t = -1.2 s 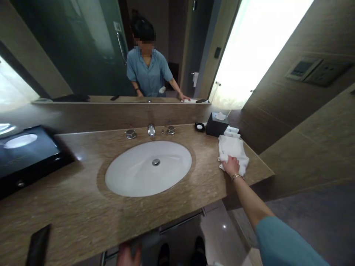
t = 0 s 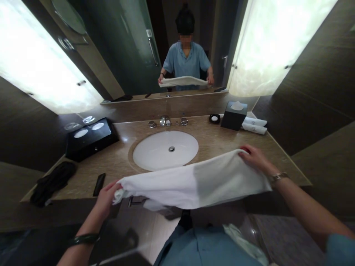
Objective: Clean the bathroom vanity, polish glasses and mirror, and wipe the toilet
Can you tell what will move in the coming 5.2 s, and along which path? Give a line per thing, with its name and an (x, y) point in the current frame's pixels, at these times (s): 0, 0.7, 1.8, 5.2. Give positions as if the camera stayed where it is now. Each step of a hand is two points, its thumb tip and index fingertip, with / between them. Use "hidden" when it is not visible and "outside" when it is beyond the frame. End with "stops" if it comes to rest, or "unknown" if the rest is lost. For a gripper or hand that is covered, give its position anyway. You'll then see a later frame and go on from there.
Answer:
white towel: (191, 183) (186, 173) (183, 176) (160, 210)
right hand: (244, 153)/(242, 150) (233, 189)/(224, 184) (240, 134)/(236, 136) (173, 211)/(169, 207)

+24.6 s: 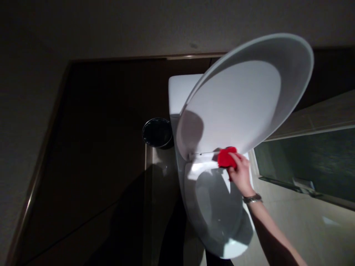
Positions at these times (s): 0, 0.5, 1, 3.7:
red cloth: (227, 157) (183, 203) (230, 164) (288, 128)
white toilet lid: (240, 100) (237, 105) (261, 138) (219, 120)
white toilet seat: (219, 207) (219, 207) (219, 207) (255, 114)
right hand: (231, 166)/(227, 153) (180, 210)/(173, 199) (217, 162)/(216, 158) (264, 127)/(270, 120)

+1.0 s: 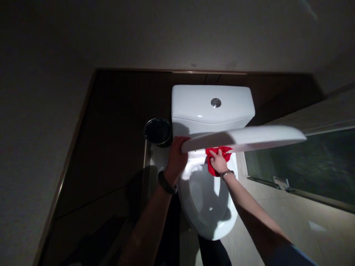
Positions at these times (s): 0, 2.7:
red cloth: (217, 160) (259, 131)
white toilet lid: (241, 139) (209, 122)
white toilet seat: (209, 196) (232, 118)
left hand: (185, 150)/(191, 142) (241, 45)/(227, 58)
right hand: (207, 157)/(207, 154) (241, 129)/(247, 124)

